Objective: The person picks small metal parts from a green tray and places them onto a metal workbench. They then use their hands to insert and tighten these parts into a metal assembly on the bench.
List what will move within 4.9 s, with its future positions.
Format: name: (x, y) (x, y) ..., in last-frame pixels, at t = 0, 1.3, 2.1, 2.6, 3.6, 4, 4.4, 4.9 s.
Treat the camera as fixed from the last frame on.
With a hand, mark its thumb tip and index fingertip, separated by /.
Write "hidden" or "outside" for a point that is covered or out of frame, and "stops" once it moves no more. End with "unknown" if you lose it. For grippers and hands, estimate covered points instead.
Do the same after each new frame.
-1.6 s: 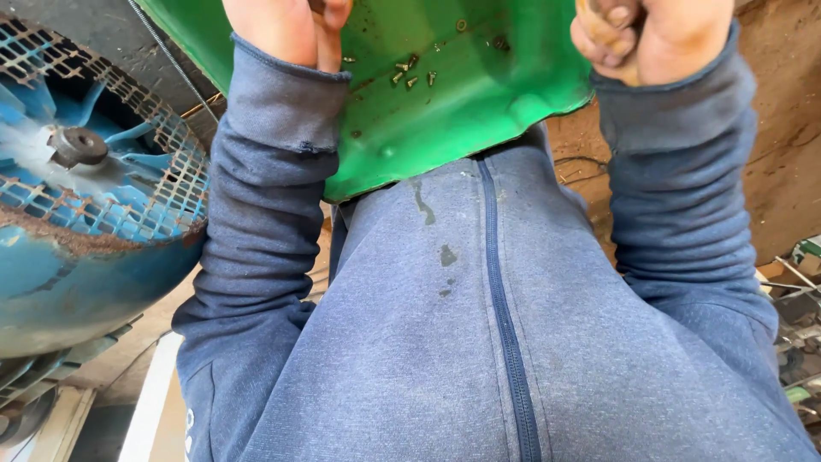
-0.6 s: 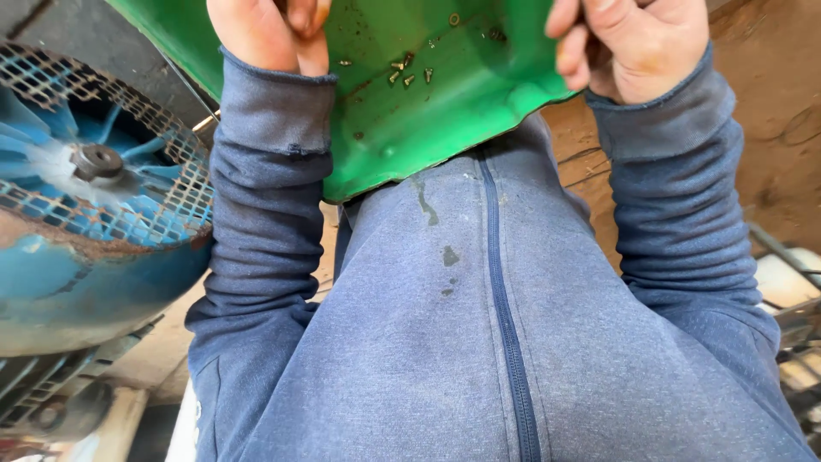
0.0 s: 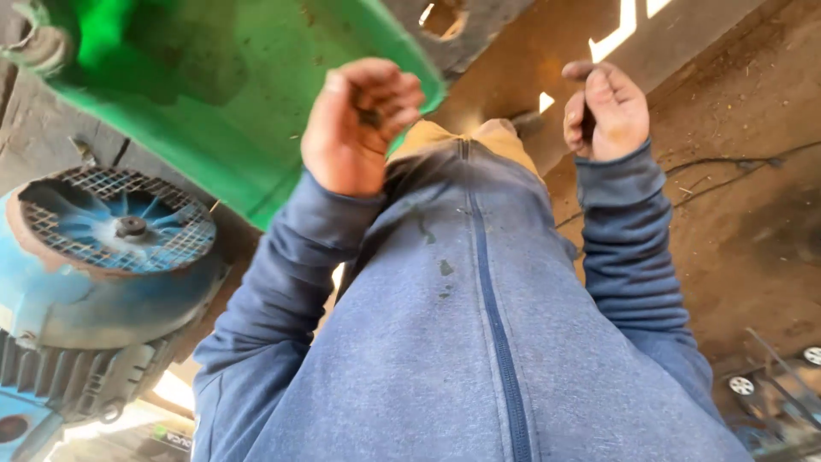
handful of small metal washers: (369, 118) hidden hidden hidden hidden hidden outside outside
left hand: (326, 74)/(382, 63) (620, 162)/(616, 183) (582, 131)/(578, 150) (611, 144)/(602, 162) (651, 62)/(660, 72) outside outside outside
right hand: (602, 73)/(576, 76) (611, 219)/(645, 209) (590, 181)/(605, 174) (625, 189)/(638, 184) (674, 104)/(690, 90) outside outside outside

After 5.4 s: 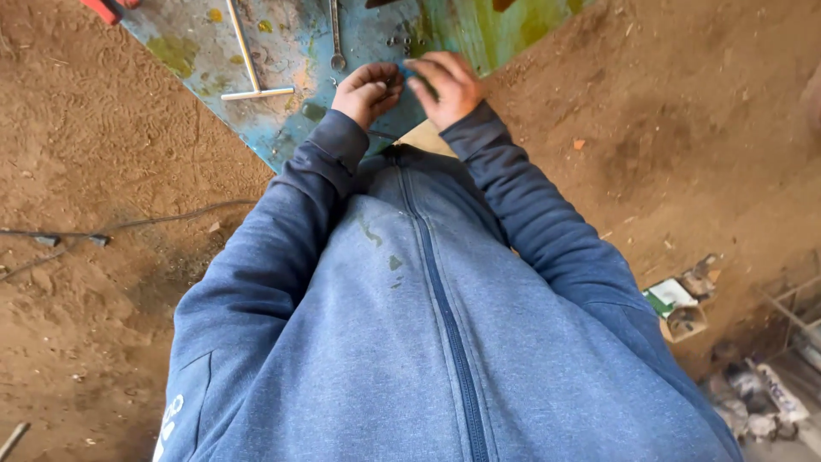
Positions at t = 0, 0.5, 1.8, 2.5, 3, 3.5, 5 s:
handful of small metal washers: (387, 86) (383, 104) (351, 74) (351, 74) (351, 74) (351, 74) hidden
small metal washer: hidden hidden (406, 80) (423, 73) (507, 12) (507, 7) hidden
left hand: (381, 88)/(392, 71) (381, 95)/(390, 78) (347, 74)/(365, 58) (385, 73)/(383, 66) (414, 112)/(417, 100) (409, 106)/(413, 95) (376, 91)/(373, 73)
right hand: (413, 82)/(412, 59) (390, 92)/(389, 84) (406, 85)/(411, 77) (425, 79)/(428, 72) (508, 22)/(520, 9) (511, 18)/(527, 13) (407, 84)/(410, 64)

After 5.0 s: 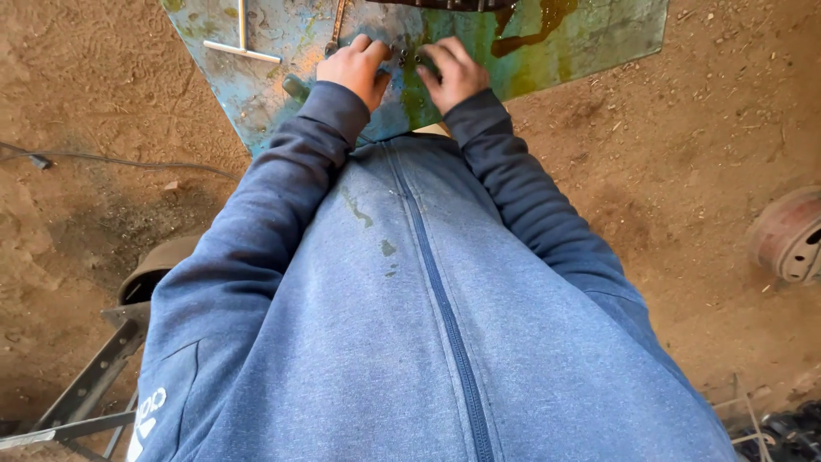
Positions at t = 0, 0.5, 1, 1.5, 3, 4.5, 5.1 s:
small metal washer: hidden (384, 68) (434, 58) (496, 8) hidden hidden hidden
left hand: (388, 75)/(386, 55) (379, 75)/(375, 61) (377, 68)/(376, 63) (380, 63)/(376, 60) (435, 63)/(429, 53) (424, 2)/outside outside/(390, 5)
right hand: (420, 68)/(424, 47) (388, 77)/(391, 60) (440, 59)/(447, 53) (498, 20)/(514, 9) (485, 7)/(498, 16) (444, 27)/(442, 2) (446, 46)/(450, 12)

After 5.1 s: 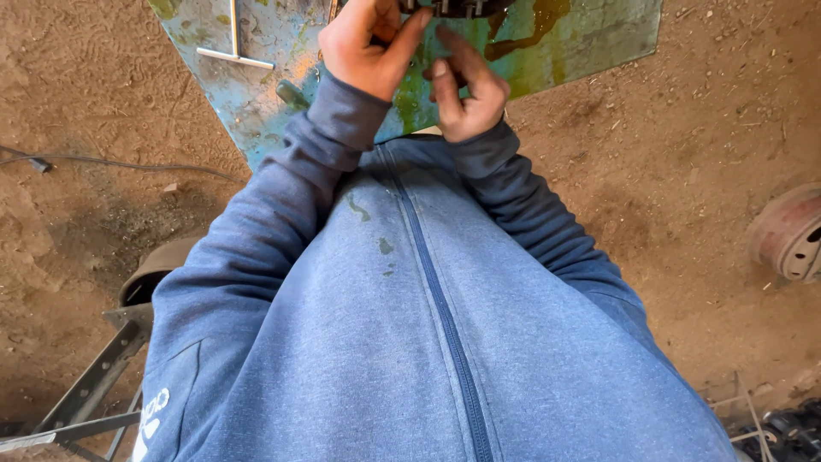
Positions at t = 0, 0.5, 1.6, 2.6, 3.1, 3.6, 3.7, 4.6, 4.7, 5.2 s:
left hand: (416, 14)/(387, 26) (374, 84)/(370, 65) (424, 22)/(422, 13) (430, 11)/outside (428, 5)/outside (426, 44)/(454, 20) (416, 57)/(438, 37) (401, 89)/(400, 83) (417, 82)/(414, 73) (446, 40)/(447, 29)
right hand: (441, 62)/(443, 30) (404, 83)/(403, 65) (374, 40)/(377, 30) (372, 66)/(376, 51) (392, 64)/(402, 53) (397, 45)/(402, 41) (393, 44)/(398, 40) (514, 43)/(521, 34) (508, 40)/(517, 31) (499, 35)/(516, 34)

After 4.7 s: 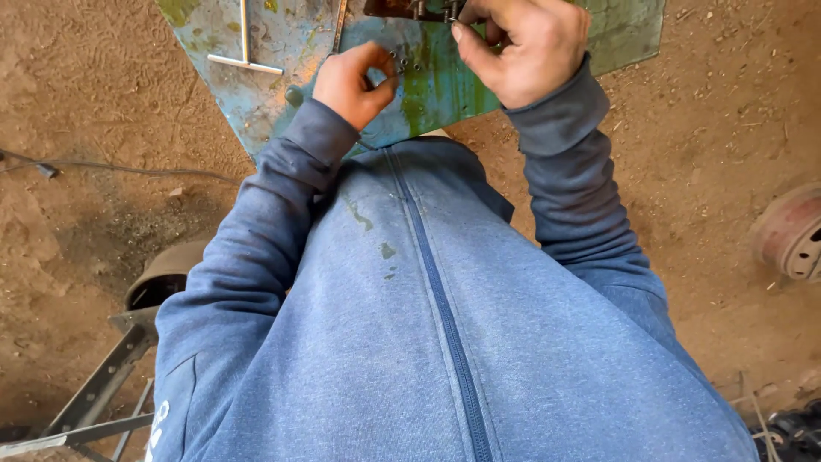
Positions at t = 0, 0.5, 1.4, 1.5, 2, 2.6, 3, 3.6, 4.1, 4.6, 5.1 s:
left hand: (389, 83)/(385, 73) (405, 36)/(404, 26) (390, 37)/(391, 28) (389, 44)/(394, 34) (399, 58)/(409, 43) (426, 39)/(425, 27) (444, 19)/(429, 19) (459, 20)/(434, 28) (416, 52)/(386, 68) (396, 91)/(389, 81) (395, 87)/(389, 81)
right hand: (466, 29)/(472, 18) (456, 24)/(472, 22) (418, 74)/(424, 64) (406, 92)/(410, 80) (414, 100)/(421, 46) (424, 78)/(423, 50) (432, 114)/(435, 98) (417, 94)/(419, 84) (419, 84)/(420, 76) (430, 97)/(431, 86) (451, 52)/(458, 41)

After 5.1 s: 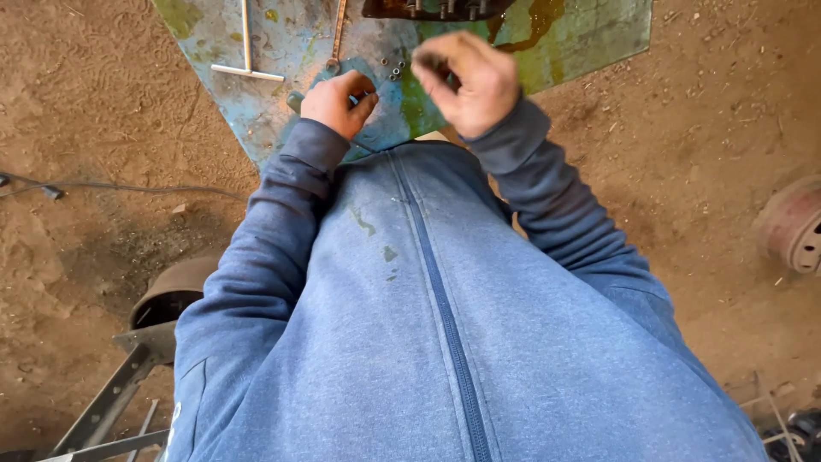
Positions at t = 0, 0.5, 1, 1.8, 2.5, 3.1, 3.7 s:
small metal hex nut: hidden hidden hidden (406, 70) (563, 11) (562, 25) hidden
left hand: (376, 97)/(369, 91) (419, 54)/(414, 42) (418, 41)/(413, 12) (385, 103)/(383, 91) (382, 134)/(381, 122) (372, 149)/(371, 135) (374, 158)/(372, 144)
right hand: (418, 63)/(423, 53) (449, 35)/(440, 22) (453, 32)/(441, 18) (406, 76)/(409, 61) (557, 21)/(578, 11) (559, 28)/(575, 25) (575, 32)/(533, 53)

